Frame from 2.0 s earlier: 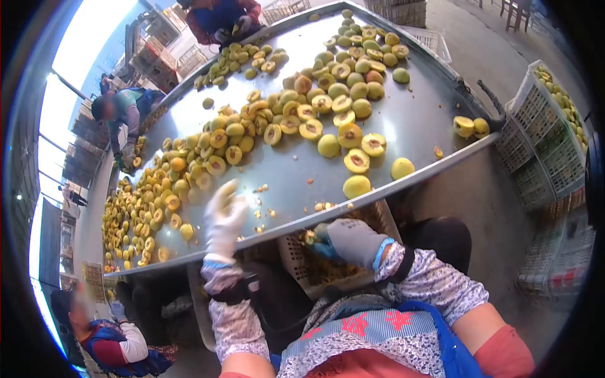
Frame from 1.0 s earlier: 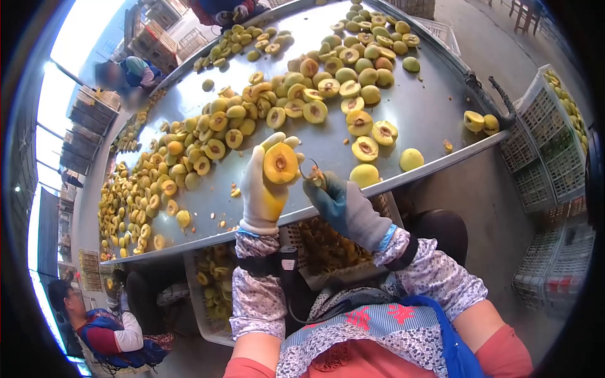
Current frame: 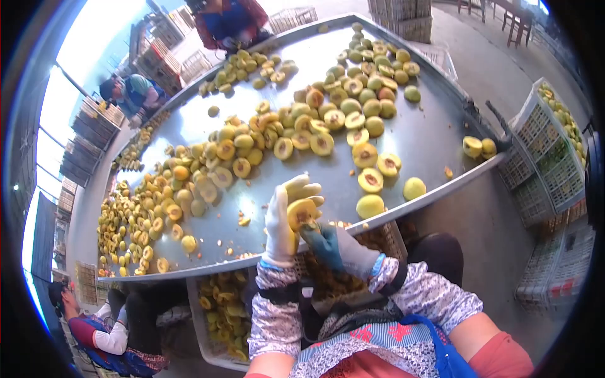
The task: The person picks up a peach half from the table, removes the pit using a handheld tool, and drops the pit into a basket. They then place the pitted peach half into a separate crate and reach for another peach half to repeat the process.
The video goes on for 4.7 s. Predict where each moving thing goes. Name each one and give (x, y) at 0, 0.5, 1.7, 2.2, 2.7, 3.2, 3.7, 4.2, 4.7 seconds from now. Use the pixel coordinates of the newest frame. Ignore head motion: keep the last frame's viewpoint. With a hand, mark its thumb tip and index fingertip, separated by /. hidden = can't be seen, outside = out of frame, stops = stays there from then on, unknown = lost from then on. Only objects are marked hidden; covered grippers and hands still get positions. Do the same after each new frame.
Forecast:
metal pitting tool: (309, 225) (305, 235) (315, 233) (319, 217) (318, 203) (309, 210) (308, 213) (309, 220) (311, 227)
yellow peach half: (283, 148) (283, 148) (286, 137) (289, 177) (298, 193) (293, 200) (296, 203) (301, 210) (305, 213)
left hand: (281, 185)/(313, 188) (295, 195)/(316, 206) (291, 141)/(288, 130) (293, 169)/(289, 163) (271, 187)/(286, 173) (268, 189)/(281, 184) (271, 186)/(297, 179) (282, 188)/(307, 187) (296, 186)/(311, 181)
right hand: (303, 229)/(304, 243) (305, 238)/(310, 263) (313, 243)/(318, 243) (315, 229)/(319, 229) (312, 214)/(316, 214) (301, 217)/(304, 219) (302, 221)/(306, 217) (306, 230)/(314, 230) (305, 236)/(303, 236)

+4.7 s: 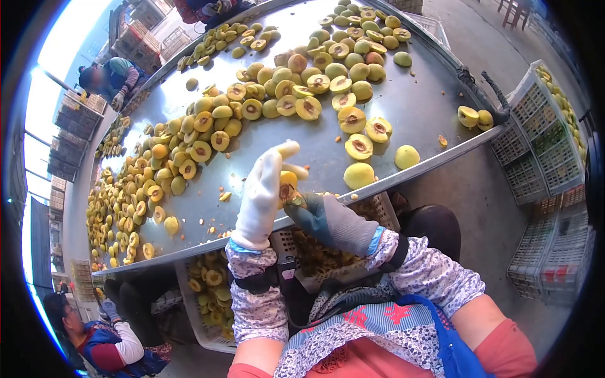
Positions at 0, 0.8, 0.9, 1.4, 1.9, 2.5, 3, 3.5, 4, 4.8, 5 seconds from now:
metal pitting tool: (294, 199) (286, 203) (286, 208) (293, 217) (306, 235) (324, 229) (320, 223) (300, 176) (291, 190) (289, 204) (288, 204)
yellow peach half: (286, 184) (280, 187) (285, 191) (290, 198) (198, 273) hidden hidden hidden hidden hidden hidden
yellow peach half: (270, 109) (270, 109) (270, 109) (270, 109) (270, 109) (273, 104) (273, 134) (269, 165) (279, 177) (289, 188) (286, 191)
left hand: (273, 154)/(292, 147) (257, 163)/(284, 159) (264, 162)/(292, 165) (266, 167)/(298, 169) (176, 249)/(174, 247) (285, 119)/(279, 96) (284, 142)/(274, 128) (242, 145)/(274, 138) (248, 158)/(277, 150) (269, 161)/(295, 174) (263, 160)/(293, 178)
right hand: (287, 209)/(287, 210) (285, 213)/(297, 239) (280, 215)/(295, 237) (289, 220)/(306, 251) (311, 247)/(318, 240) (330, 238)/(337, 233) (323, 237)/(328, 233) (292, 187)/(292, 191) (281, 198)/(289, 202) (282, 205)/(299, 233) (284, 209)/(304, 239)

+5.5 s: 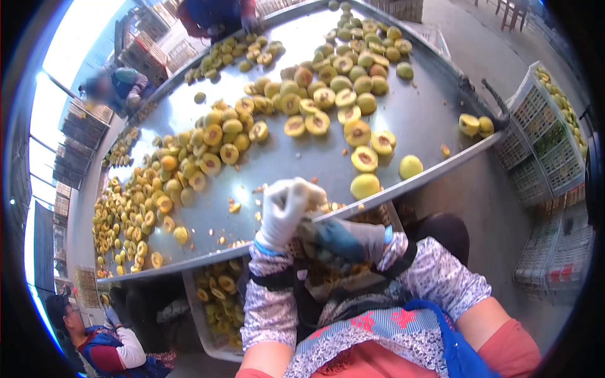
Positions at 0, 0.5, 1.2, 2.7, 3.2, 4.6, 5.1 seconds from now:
metal pitting tool: (306, 221) (322, 256) (321, 237) (301, 191) (300, 204) (321, 253) (334, 241)
yellow peach half: (310, 201) (219, 243) hidden hidden hidden hidden hidden
yellow peach half: (295, 126) (295, 126) (297, 122) (288, 182) (293, 191) (221, 244) hidden
left hand: (301, 181)/(317, 195) (186, 222)/(208, 215) (303, 118)/(288, 104) (262, 166)/(283, 161) (277, 164)/(301, 177) (194, 223)/(208, 226) (316, 141)/(299, 126)
right hand: (298, 223)/(309, 246) (325, 263)/(335, 259) (325, 248)/(333, 243) (294, 202)/(296, 202) (294, 208)/(300, 229) (330, 260)/(335, 255) (340, 250)/(344, 243)

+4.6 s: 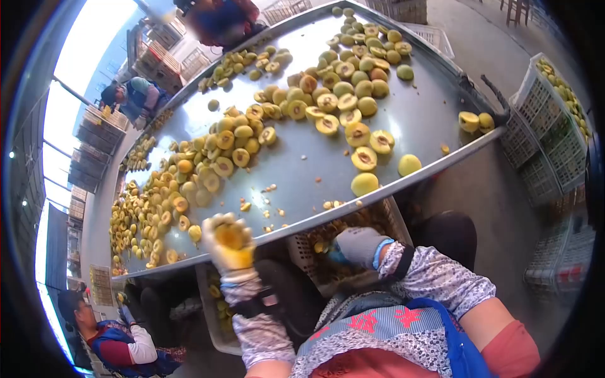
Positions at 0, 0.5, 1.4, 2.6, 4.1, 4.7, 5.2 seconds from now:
metal pitting tool: (323, 248) (334, 236) (317, 190) (306, 204) (304, 213) stops
yellow peach half: (327, 125) (327, 125) (301, 182) (293, 192) (297, 202) (294, 208) (304, 206)
left hand: (206, 217)/(218, 220) (315, 143)/(300, 129) (296, 174)/(297, 162) (267, 174)/(289, 170) (280, 173)/(304, 189) (277, 178)/(297, 196) (286, 176)/(310, 195)
right hand: (331, 254)/(337, 250) (339, 244)/(344, 238) (309, 199)/(316, 202) (299, 207)/(297, 212) (300, 215)/(307, 241) (300, 224)/(314, 250) (301, 221)/(317, 246)

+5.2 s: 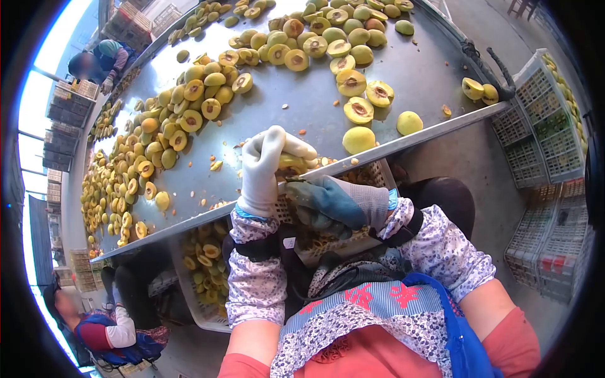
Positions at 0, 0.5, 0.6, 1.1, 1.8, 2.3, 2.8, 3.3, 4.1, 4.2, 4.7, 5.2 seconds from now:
metal pitting tool: (292, 179) (301, 178) (301, 179) (313, 207) (327, 207) (325, 205) (309, 166) (302, 179) (303, 184) (303, 187) (291, 190) (294, 208)
yellow peach half: (358, 140) (358, 140) (358, 140) (358, 140) (358, 140) (299, 124) (289, 156) (292, 164) (293, 174) (294, 173) (292, 178) (276, 183)
left hand: (268, 126)/(298, 150) (269, 126)/(298, 144) (258, 129)/(283, 138) (170, 199)/(168, 199) (303, 137)/(292, 121) (304, 126)/(303, 116) (255, 140)/(280, 129) (269, 140)/(286, 142) (282, 145)/(299, 152) (285, 148)/(302, 154) (274, 148)/(299, 162) (246, 152)/(270, 163)
right hand: (287, 184)/(308, 216) (290, 188)/(305, 219) (287, 193)/(297, 216) (318, 216)/(326, 212) (328, 218)/(336, 213) (332, 216)/(334, 208) (300, 173)/(301, 183) (292, 182)/(291, 193) (294, 194)/(299, 192) (291, 195)/(290, 197) (290, 195)/(295, 227) (286, 218)/(291, 218)

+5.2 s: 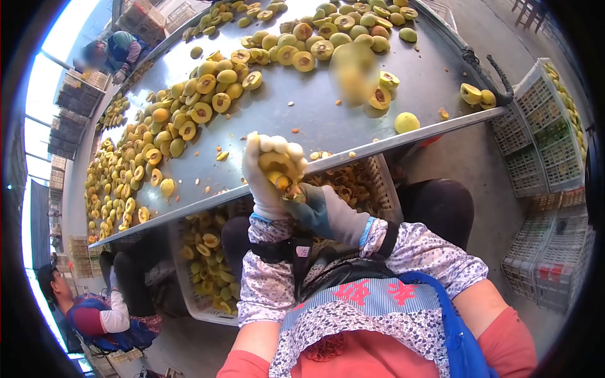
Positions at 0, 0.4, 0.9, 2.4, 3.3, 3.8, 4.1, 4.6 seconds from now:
metal pitting tool: (293, 194) (290, 185) (324, 197) hidden hidden (289, 210) (287, 163) (291, 150)
yellow peach half: (277, 167) (279, 176) (224, 179) hidden hidden hidden hidden hidden
left hand: (252, 137)/(273, 148) (252, 145)/(279, 153) (188, 162)/(209, 156) (258, 205)/(257, 197) (254, 206)/(252, 197) (188, 247)/(177, 241) (174, 132)/(162, 125) (224, 78)/(211, 76)
right hand: (285, 202)/(290, 205) (283, 195)/(286, 192) (320, 206)/(332, 206) (330, 220)/(340, 215) (315, 229)/(324, 218) (291, 223)/(297, 216) (279, 178)/(284, 191) (283, 164)/(291, 173)

